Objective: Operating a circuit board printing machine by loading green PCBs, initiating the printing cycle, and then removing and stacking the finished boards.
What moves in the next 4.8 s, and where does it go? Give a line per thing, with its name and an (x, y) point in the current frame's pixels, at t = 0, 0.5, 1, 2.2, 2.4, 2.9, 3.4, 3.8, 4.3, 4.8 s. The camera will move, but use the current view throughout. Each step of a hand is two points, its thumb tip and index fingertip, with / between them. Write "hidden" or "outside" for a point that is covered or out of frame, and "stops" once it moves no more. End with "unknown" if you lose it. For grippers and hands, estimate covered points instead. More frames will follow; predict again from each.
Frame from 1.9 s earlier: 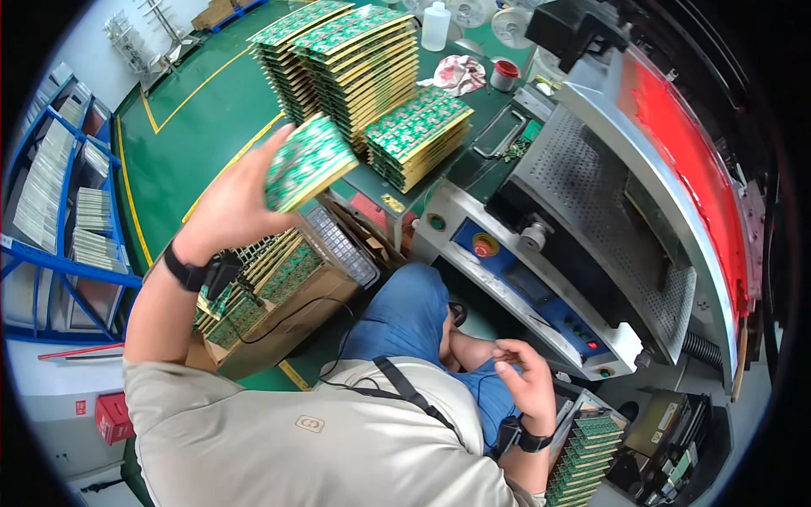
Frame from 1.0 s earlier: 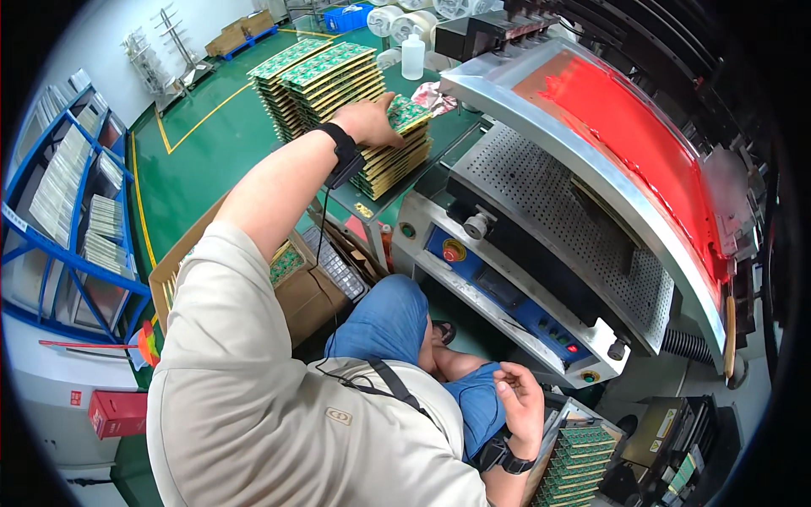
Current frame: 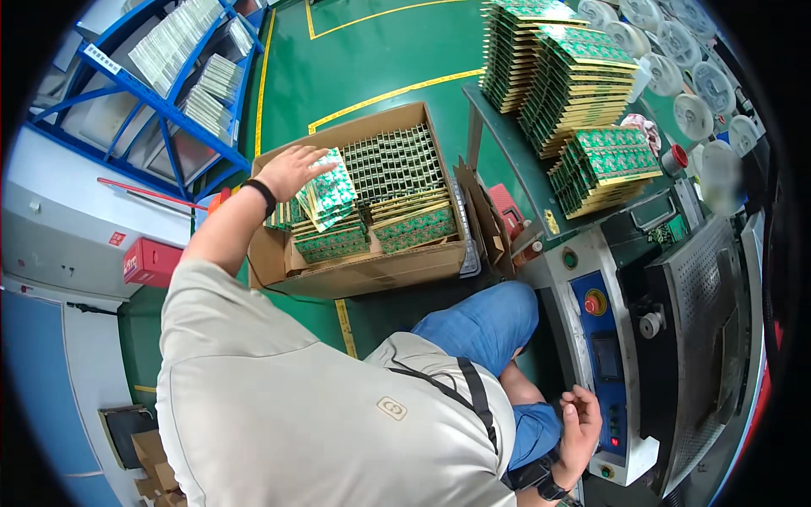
bunch of green circuit boards: (327, 190) (331, 202) (325, 208) (645, 138) (640, 138) (642, 142) (643, 153) stops
green circuit board: hidden hidden hidden hidden hidden hidden (632, 141) (632, 141) (631, 138) (652, 144)
left hand: (297, 183)/(332, 157) (303, 202)/(359, 181) (299, 217)/(343, 185) (637, 170)/(641, 92) (629, 168)/(634, 98) (642, 173)/(639, 98) (599, 157)/(606, 111) (596, 165)/(598, 116) (606, 170)/(598, 124) (605, 162)/(618, 113)
right hand: (568, 405)/(575, 389) (554, 410)/(562, 395) (552, 399)/(559, 383) (550, 439)/(563, 427) (552, 449)/(564, 437) (561, 446)/(574, 434) (682, 441)/(688, 436) (710, 408)/(721, 403) (704, 418)/(719, 411) (703, 477)/(707, 472)

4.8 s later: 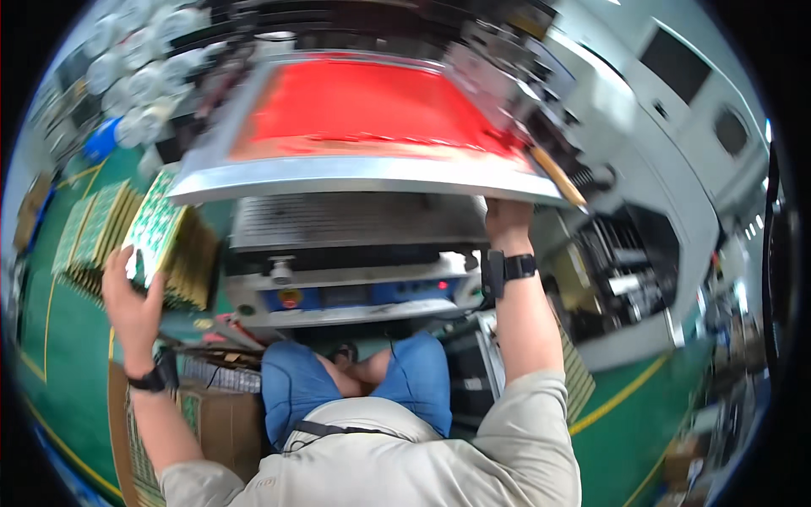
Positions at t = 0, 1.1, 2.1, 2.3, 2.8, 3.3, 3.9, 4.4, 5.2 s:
green circuit board: hidden (500, 226) (495, 252) (495, 252) (495, 252) (495, 252) (495, 252) (495, 252) (571, 253)
left hand: (156, 276)/(129, 247) (299, 158)/(292, 118) (291, 127)/(279, 97) (291, 129)/(280, 100) (292, 134)/(284, 109) (298, 150)/(293, 125) (205, 359)/(202, 348) (209, 377)/(202, 366) (215, 375)/(204, 363)
right hand: (511, 178)/(508, 173) (490, 223)/(496, 211) (412, 201)/(428, 182) (413, 200)/(430, 182) (414, 202)/(430, 183) (421, 198)/(435, 179) (461, 305)/(475, 296) (462, 289)/(463, 282) (554, 285)/(549, 284)

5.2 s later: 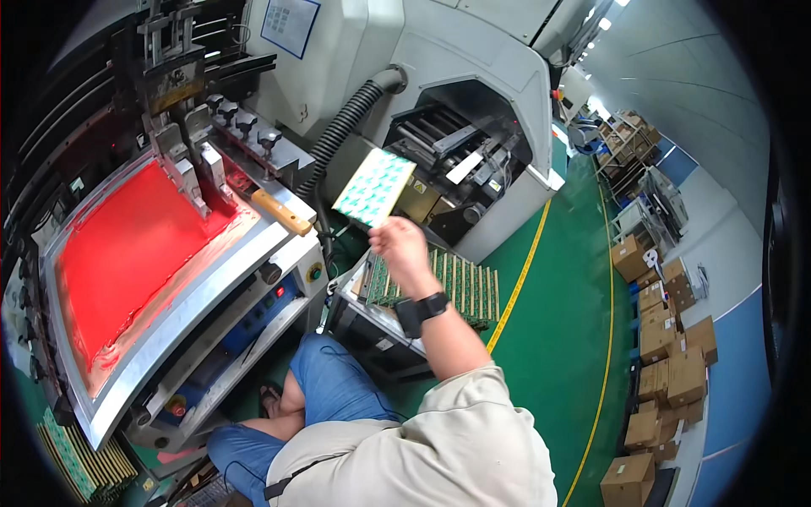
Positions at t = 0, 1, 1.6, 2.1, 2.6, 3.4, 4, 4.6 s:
green circuit board: (374, 186) (459, 158) stops
right hand: (384, 221)/(379, 224) (463, 175)/(455, 175) (391, 302)/(375, 292) (313, 408)/(299, 400) (347, 416)/(330, 405) (339, 452)/(343, 446) (337, 435)/(332, 427) (361, 408)/(335, 385)

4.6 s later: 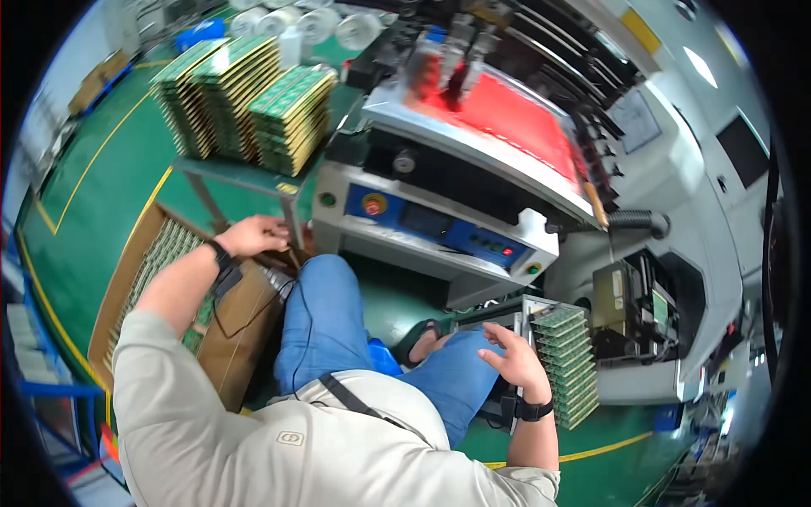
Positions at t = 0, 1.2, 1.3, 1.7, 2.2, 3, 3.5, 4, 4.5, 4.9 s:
left hand: (284, 246)/(281, 242) (438, 296)/(460, 272) (447, 302)/(464, 283) (443, 306)/(457, 290) (455, 307)/(471, 291) (460, 304)/(474, 290) (459, 303)/(470, 292) stops
right hand: (481, 354)/(487, 324) (424, 318)/(414, 283) (428, 326)/(417, 288) (432, 335)/(423, 287) (445, 340)/(445, 308) (444, 336)/(443, 300) (446, 337)/(447, 302) (447, 338)/(441, 298) (446, 339)/(448, 303) (446, 338)/(442, 300)

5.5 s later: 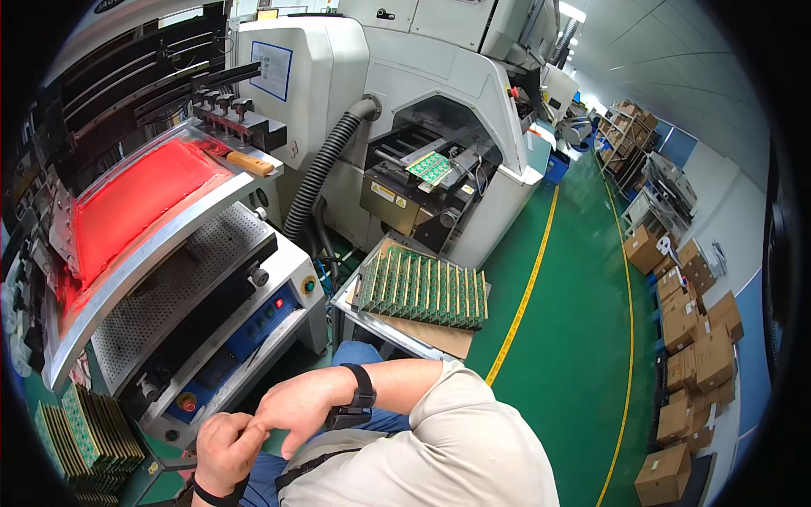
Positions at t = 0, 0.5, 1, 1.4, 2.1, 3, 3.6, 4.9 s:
right hand: (293, 457)/(260, 441) (293, 457)/(263, 442) (292, 457)/(265, 438) (292, 457)/(265, 436) (294, 458)/(269, 437) (290, 448)/(272, 429) (288, 449)/(261, 433) (289, 448)/(260, 432)

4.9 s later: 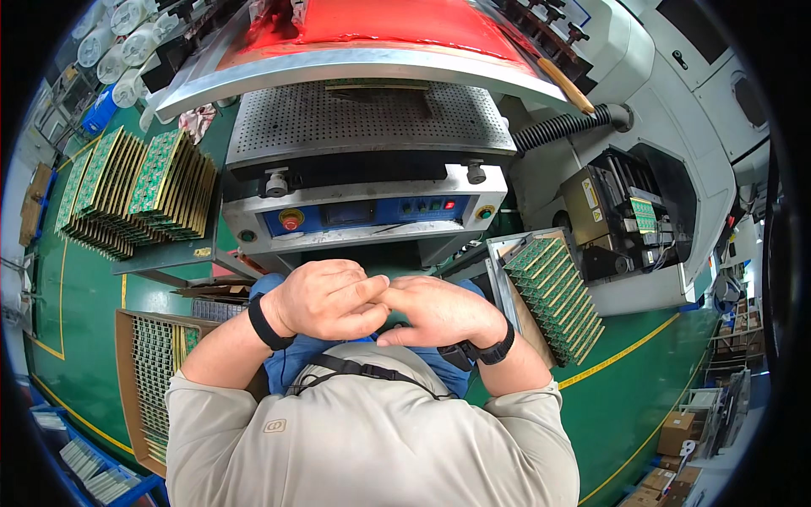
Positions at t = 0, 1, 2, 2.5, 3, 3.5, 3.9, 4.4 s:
right hand: (383, 344)/(368, 309) (384, 345)/(368, 307) (385, 354)/(376, 317) (385, 357)/(370, 313) (385, 358)/(371, 315) (383, 351)/(374, 311) (383, 351)/(373, 309) (380, 333)/(366, 242)

